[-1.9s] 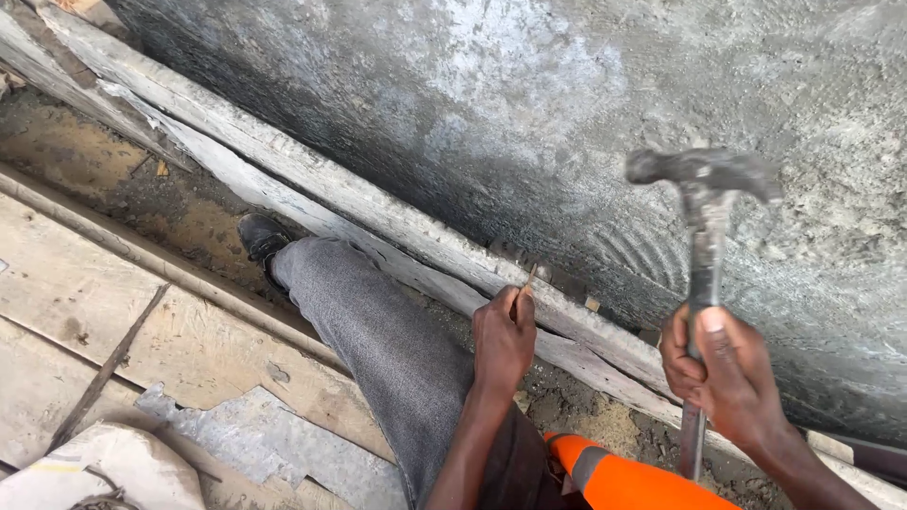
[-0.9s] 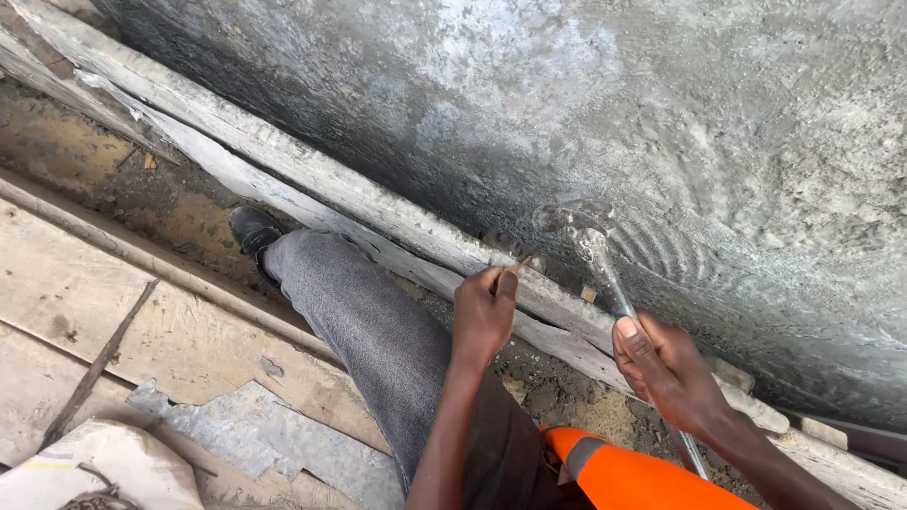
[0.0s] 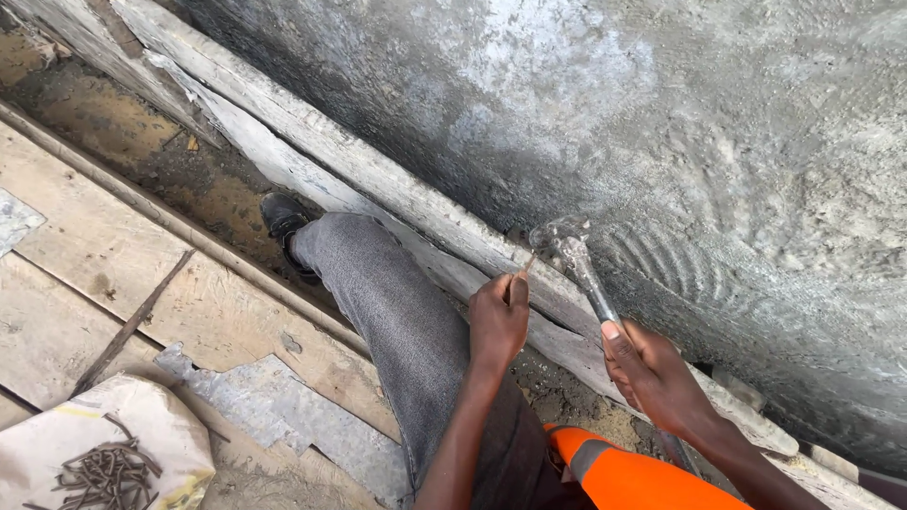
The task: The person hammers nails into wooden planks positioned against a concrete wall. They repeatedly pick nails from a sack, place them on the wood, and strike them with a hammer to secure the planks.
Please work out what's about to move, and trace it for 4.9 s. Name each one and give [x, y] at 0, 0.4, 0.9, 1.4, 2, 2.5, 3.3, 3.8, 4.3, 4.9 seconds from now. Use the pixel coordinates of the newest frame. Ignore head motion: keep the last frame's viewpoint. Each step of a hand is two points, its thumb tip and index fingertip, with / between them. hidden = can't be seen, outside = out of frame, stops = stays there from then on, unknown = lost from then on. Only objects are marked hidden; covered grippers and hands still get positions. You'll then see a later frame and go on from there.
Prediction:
metal claw hammer: [609, 320] [648, 302] [638, 305] [625, 313] [614, 319] [623, 327] [611, 325] [628, 319] [652, 316] [637, 324]
rusty nail: [527, 264] [528, 262] [526, 264] [525, 259] [522, 264] [517, 255] [537, 254] [544, 250] [548, 256] [535, 257]
left hand: [520, 277]/[520, 309] [519, 278]/[522, 307] [517, 276]/[519, 305] [511, 277]/[518, 309] [512, 283]/[518, 307] [494, 267]/[498, 276] [535, 246]/[535, 245] [535, 244]/[540, 246] [535, 252]/[542, 247] [527, 251]/[530, 259]
right hand: [607, 337]/[613, 365] [644, 334]/[627, 354] [636, 323]/[628, 349] [630, 312]/[617, 349] [614, 321]/[609, 358] [624, 331]/[619, 363] [609, 341]/[601, 358] [628, 336]/[625, 301] [647, 334]/[636, 356] [626, 325]/[630, 362]

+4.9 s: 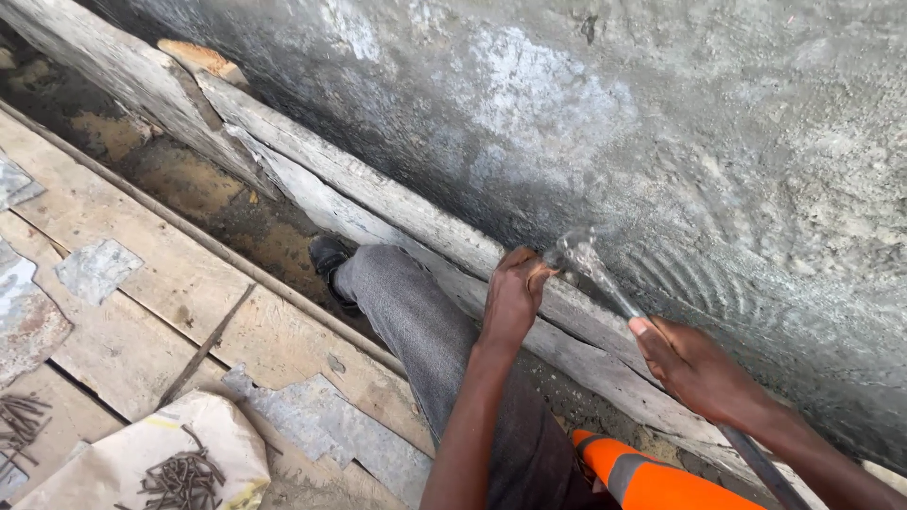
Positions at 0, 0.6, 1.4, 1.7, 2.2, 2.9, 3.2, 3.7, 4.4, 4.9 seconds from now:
metal claw hammer: [648, 329] [651, 324] [696, 290] [671, 314] [667, 319] [800, 250] [647, 335] [680, 313] [622, 334] [606, 348]
left hand: [543, 270]/[546, 277] [553, 267]/[553, 272] [462, 261]/[492, 229] [462, 258]/[493, 228] [464, 255]/[493, 226] [466, 258]/[494, 227] [471, 247]/[495, 227] stops
right hand: [636, 330]/[645, 367] [649, 335]/[652, 312] [691, 326]/[668, 351] [670, 328]/[667, 365] [664, 321]/[656, 352] [787, 297]/[756, 322] [638, 331]/[640, 359] [669, 332]/[655, 365] [619, 335]/[615, 364] [599, 349]/[602, 381]

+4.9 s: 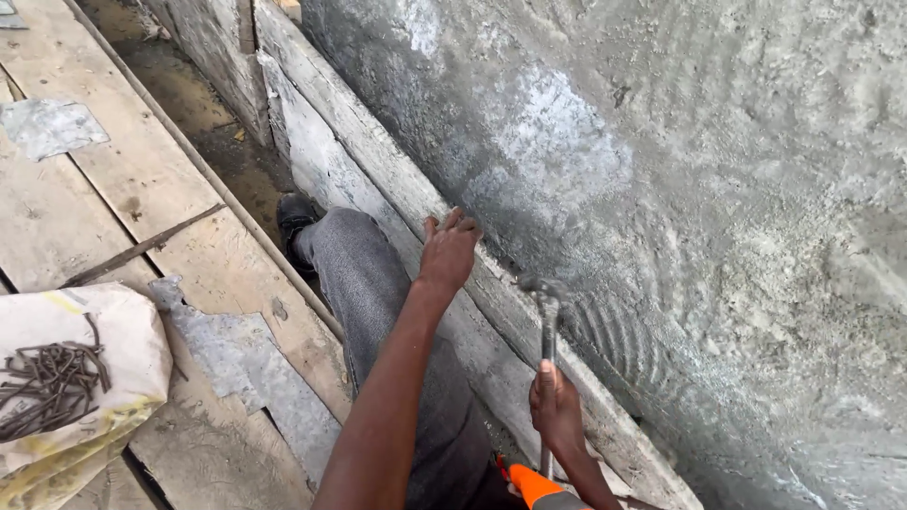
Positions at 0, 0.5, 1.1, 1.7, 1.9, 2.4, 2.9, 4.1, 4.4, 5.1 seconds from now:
metal claw hammer: [548, 366] [757, 449] [768, 460] [787, 473] [540, 364] [678, 452] [753, 427] [774, 443] [567, 379] [558, 362]
left hand: [453, 245]/[480, 238] [447, 248]/[476, 236] [447, 249]/[473, 238] [453, 245]/[479, 234] [461, 240]/[477, 233] [466, 236]/[479, 234] stops
right hand: [543, 364]/[537, 396] [722, 461]/[676, 424] [749, 485]/[690, 436] [758, 492]/[704, 440] [536, 362]/[529, 395] [638, 440]/[624, 434] [763, 456]/[709, 410] [748, 467]/[697, 423] [561, 389]/[541, 404] [561, 351]/[562, 383]

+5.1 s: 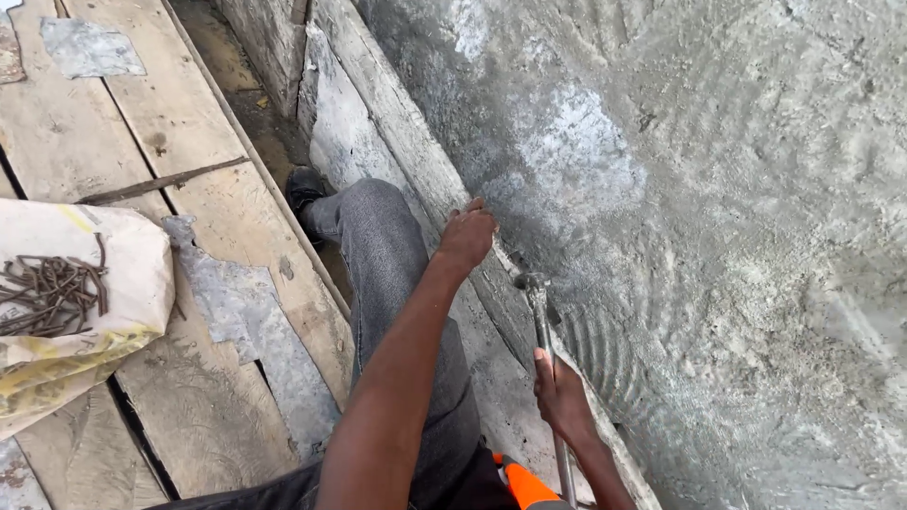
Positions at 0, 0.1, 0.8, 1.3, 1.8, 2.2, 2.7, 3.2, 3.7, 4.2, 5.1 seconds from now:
metal claw hammer: [547, 366] [571, 369] [518, 350] [339, 161] [348, 188] [370, 234] [324, 198] [290, 214] [289, 184] [367, 97] [547, 330]
rusty nail: hidden hidden hidden hidden hidden hidden [154, 213] [247, 218] [254, 195] [351, 134] [492, 278]
left hand: [481, 234]/[491, 237] [480, 234]/[490, 238] [486, 227]/[494, 224] [5, 203]/[21, 207] [13, 252]/[27, 251] outside [136, 227]/[144, 244] [228, 224]/[229, 238] unknown
right hand: [553, 355]/[547, 386] [568, 358]/[566, 392] [514, 271]/[523, 294] [332, 120]/[346, 161] [334, 154]/[338, 173] [353, 178]/[339, 183] [303, 182]/[313, 197] [267, 194]/[272, 222] [262, 177]/[281, 200] [372, 115]/[359, 147] [547, 326]/[536, 352]

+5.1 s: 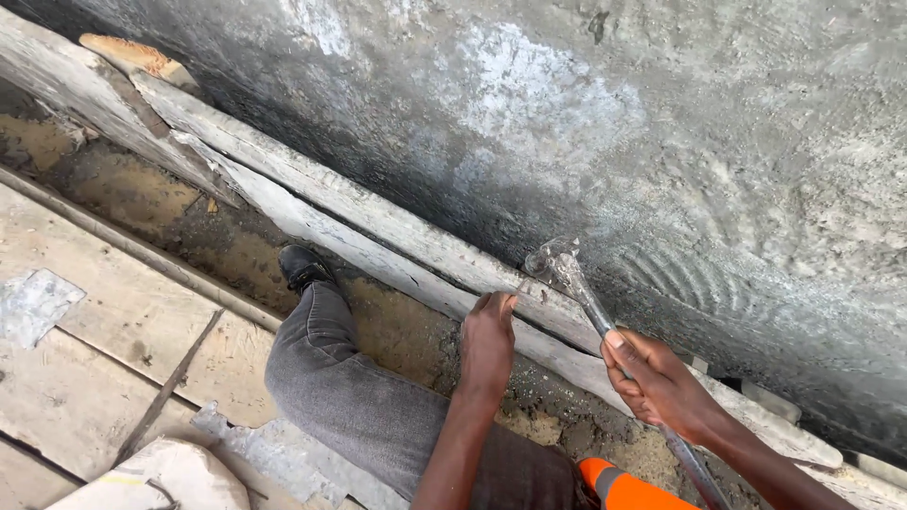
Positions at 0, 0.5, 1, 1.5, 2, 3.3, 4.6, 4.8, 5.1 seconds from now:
metal claw hammer: [612, 343] [599, 346] [595, 349] [605, 343] [605, 347] [607, 337] [601, 348] [619, 342] [646, 341]
left hand: [506, 317]/[510, 304] [509, 301]/[513, 305] [505, 307]/[513, 296] [509, 297]/[513, 297] [511, 297]/[513, 295] [509, 309]/[516, 289] stops
right hand: [611, 342]/[613, 374] [596, 349]/[591, 369] [582, 351]/[599, 379] [595, 341]/[607, 368] [598, 343]/[609, 374] [598, 335]/[611, 365] [602, 355]/[603, 369] [611, 352]/[611, 376] [633, 371]/[632, 387]

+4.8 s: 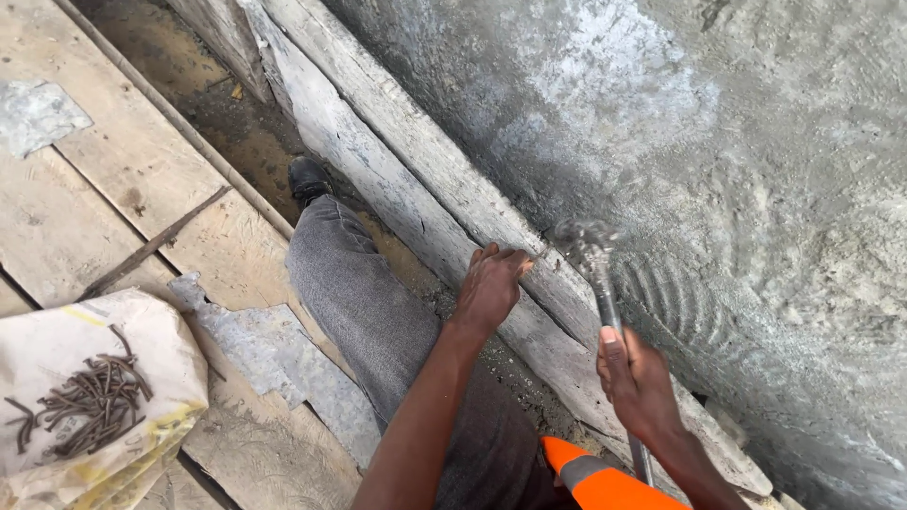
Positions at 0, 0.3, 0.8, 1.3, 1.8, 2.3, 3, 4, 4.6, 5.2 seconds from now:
metal claw hammer: [614, 334] [647, 334] [727, 341] [702, 318] [633, 328] [628, 333] [665, 312] [663, 310] [625, 325] [675, 308]
left hand: [514, 277]/[528, 264] [513, 277]/[528, 263] [517, 272]/[528, 264] [514, 274]/[529, 262] [521, 270]/[528, 263] [533, 277]/[533, 278] [535, 272]/[528, 299] [540, 277]/[534, 288] [518, 273]/[525, 275] [509, 274]/[524, 269]
right hand: [605, 340]/[596, 364] [630, 356]/[618, 374] [676, 366]/[653, 370] [674, 351]/[654, 358] [623, 327]/[621, 358] [620, 330]/[612, 358] [665, 318]/[639, 354] [664, 317]/[646, 357] [625, 321]/[615, 359] [660, 327]/[635, 355]

